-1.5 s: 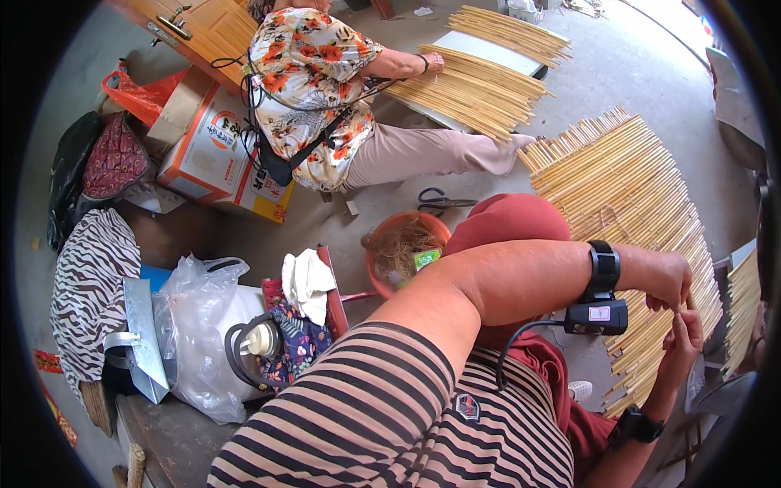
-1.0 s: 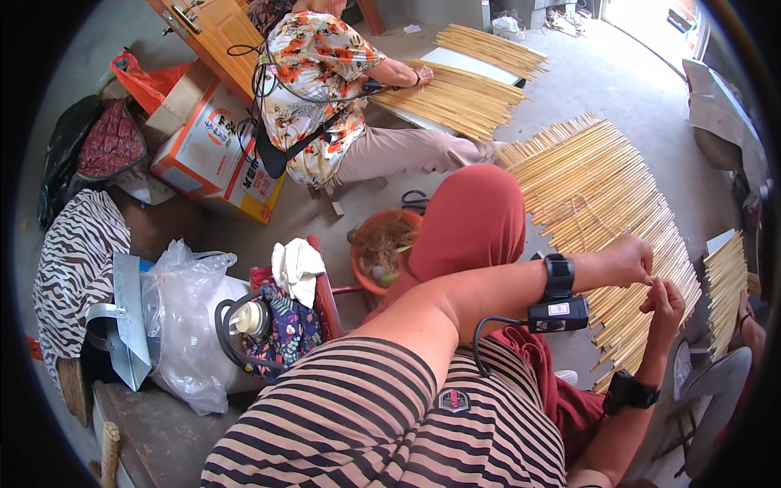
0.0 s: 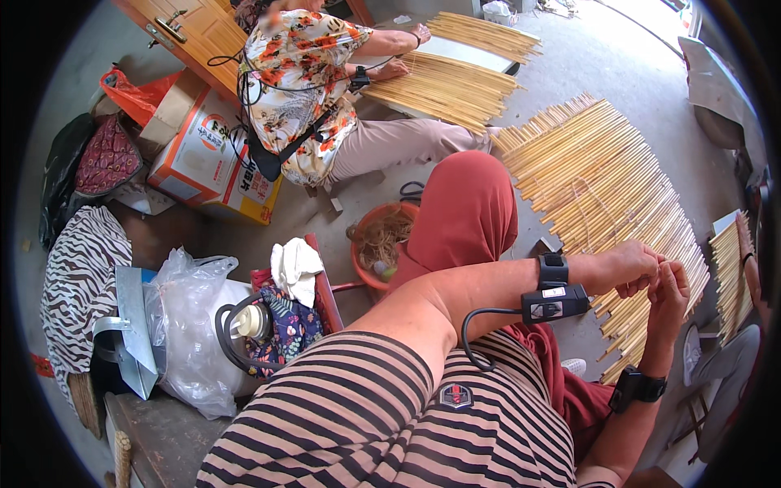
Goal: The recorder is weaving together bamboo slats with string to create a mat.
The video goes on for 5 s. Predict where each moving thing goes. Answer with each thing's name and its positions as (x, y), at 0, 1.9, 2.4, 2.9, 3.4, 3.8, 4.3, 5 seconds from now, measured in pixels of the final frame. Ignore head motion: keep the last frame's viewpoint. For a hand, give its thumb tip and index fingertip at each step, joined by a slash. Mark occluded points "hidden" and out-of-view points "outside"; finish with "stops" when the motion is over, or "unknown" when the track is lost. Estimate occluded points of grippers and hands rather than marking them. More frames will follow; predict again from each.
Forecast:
white string: (592, 199) (626, 221) (632, 224) (627, 222) (632, 230) (629, 227) (629, 232) (631, 234)
left hand: (656, 271)/(652, 281) (553, 174)/(556, 183) (556, 174)/(559, 183) (553, 174)/(555, 181) (553, 179)/(557, 186) stops
right hand: (667, 265)/(662, 261) (739, 322)/(739, 310) (742, 327)/(742, 309) (740, 313)/(740, 303) (741, 322)/(740, 312) (741, 316)/(741, 304) (740, 319)/(740, 307) (740, 324)/(739, 311)

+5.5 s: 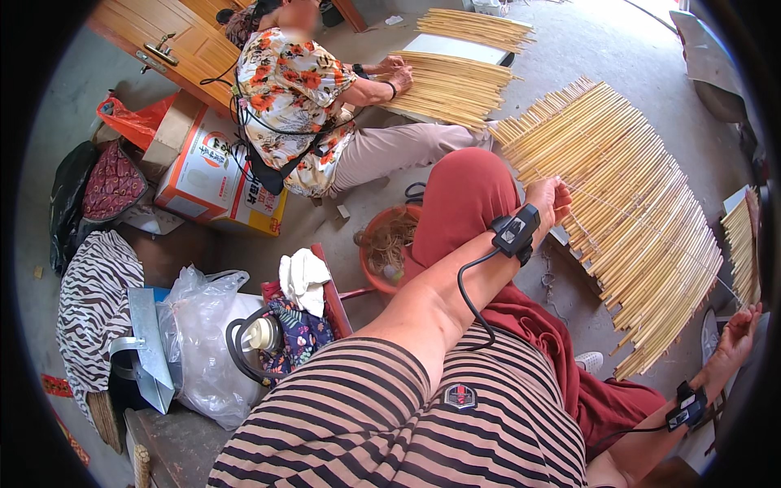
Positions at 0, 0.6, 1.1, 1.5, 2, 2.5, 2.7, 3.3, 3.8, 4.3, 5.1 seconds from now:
white string: (641, 223) (639, 224) (645, 231) (635, 241) (636, 240) (634, 244) (631, 242) (629, 247) (643, 245) (625, 237) (618, 233)
left hand: (557, 174)/(561, 182) (550, 174)/(557, 182) (608, 143)/(615, 147) (523, 165)/(511, 152) (509, 160)/(497, 158) (523, 165)/(513, 157) (524, 166)/(513, 154) (524, 172)/(514, 157) (576, 206)/(586, 191) (586, 234)/(588, 235) (581, 254)/(587, 246)
right hand: (754, 313)/(755, 299) (755, 303)/(753, 299) (754, 300)/(752, 293) (752, 296)/(749, 290) (745, 290)/(744, 282) (742, 297)/(739, 285) (737, 300)/(733, 290) (721, 285)/(718, 276) (693, 261)/(692, 256) (627, 280)/(630, 274) (643, 272)/(643, 272)

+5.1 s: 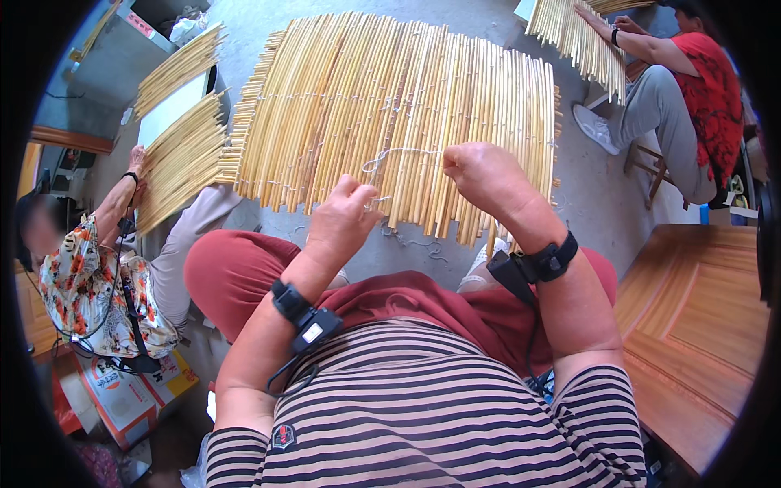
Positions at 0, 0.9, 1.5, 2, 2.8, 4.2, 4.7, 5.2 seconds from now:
woven bamboo slat mat: (397, 116) (397, 116) (394, 128) stops
white string: (393, 151) (409, 176) (427, 164) (425, 165) (425, 166) (449, 144) (444, 140) (403, 180)
left hand: (373, 206)/(372, 193) (379, 227)/(390, 233) (388, 208)/(390, 192) (389, 209)/(391, 196) (391, 209)/(393, 194) (394, 219)/(392, 217) stops
right hand: (455, 163)/(455, 161) (448, 151)/(449, 153) (422, 193)/(428, 196) (416, 196)/(422, 198) (416, 194)/(422, 197) (409, 179)/(411, 176) (408, 178)/(413, 176) (415, 176)/(422, 177)

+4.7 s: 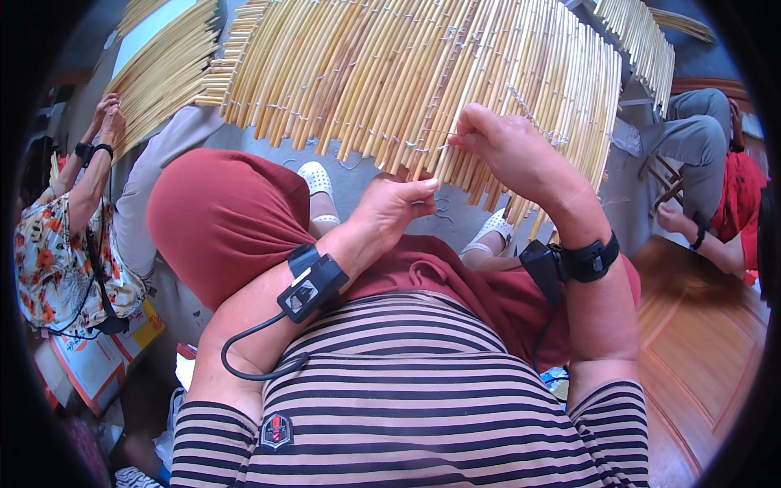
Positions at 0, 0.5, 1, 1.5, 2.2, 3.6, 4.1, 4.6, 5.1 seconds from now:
woven bamboo slat mat: (433, 63) (427, 64) (430, 66) (436, 70) (437, 70) (453, 64) (439, 65) stops
white string: (520, 101) (459, 135) (477, 128) (494, 118) (518, 105) (515, 101) stops
left hand: (435, 178)/(431, 170) (432, 174)/(428, 171) (429, 173)/(427, 168) (425, 163)/(426, 163) (426, 164)/(424, 167) (423, 161)/(425, 165) (428, 162)/(425, 164) stops
right hand: (464, 133)/(468, 132) (476, 135)/(482, 136) (475, 155)/(480, 154) unknown

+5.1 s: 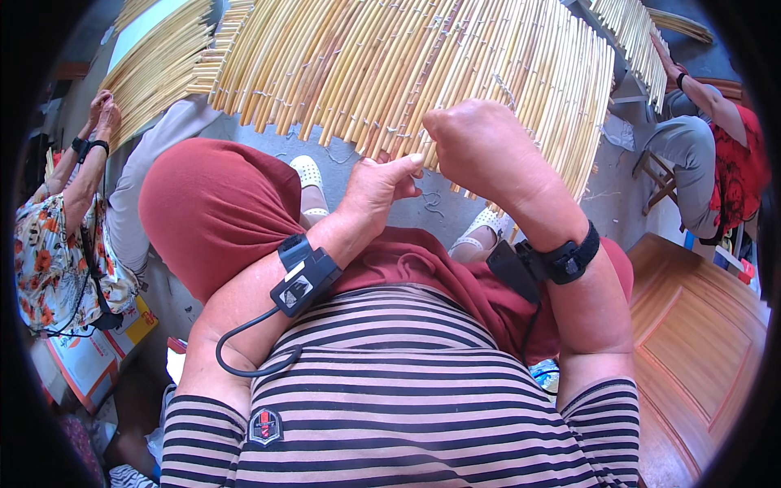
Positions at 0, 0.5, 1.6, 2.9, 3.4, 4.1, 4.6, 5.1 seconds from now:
woven bamboo slat mat: (419, 56) (419, 57) (462, 50) hidden (632, 121) (593, 93) (687, 44) hidden
white string: (503, 89) (504, 97) (465, 111) (465, 111) hidden hidden hidden (331, 11)
left hand: (417, 154)/(416, 157) (415, 155)/(414, 158) (419, 140)/(432, 140) unknown
right hand: (440, 146)/(447, 136) (436, 145)/(442, 139) (514, 158)/(544, 121) (618, 126)/(596, 97) (506, 231)/(488, 184) (479, 204)/(503, 148) (555, 46)/(545, 4) (606, 53)/(573, 63)

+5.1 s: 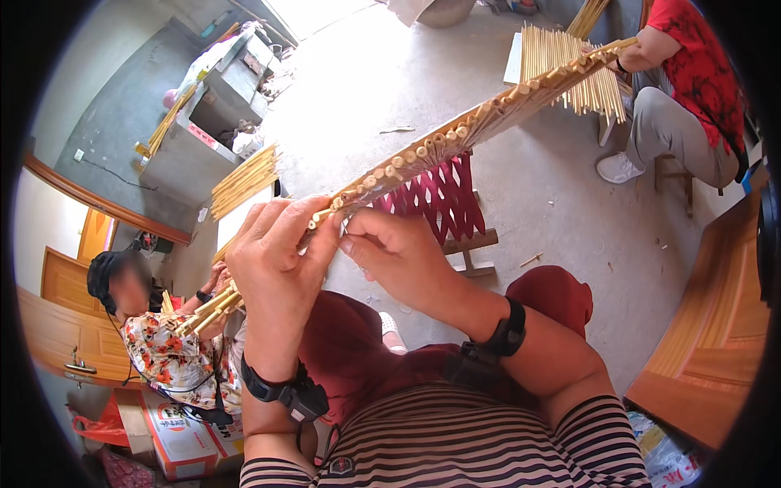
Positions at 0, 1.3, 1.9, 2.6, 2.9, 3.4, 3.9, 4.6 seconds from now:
woven bamboo slat mat: (421, 152) (372, 136) (360, 136) (368, 118) (377, 117) (380, 123) (382, 127) (400, 143)
white string: (344, 227) (366, 174) (391, 185) (359, 169) (370, 186) (373, 189) (368, 192) (388, 211)
left hand: (333, 218)/(320, 199) (300, 155)/(295, 144) (294, 155)/(289, 147) (297, 146)/(288, 136) (303, 150)/(292, 142) (308, 157)/(297, 149) (310, 158)/(298, 152) (334, 205)/(320, 190)
right hand: (349, 239)/(357, 241) (371, 196)/(354, 174) (391, 204)/(375, 186) (381, 210)/(364, 198) (357, 184)/(346, 163) (368, 187)/(348, 163) (366, 194)/(349, 169) (386, 230)/(379, 216)

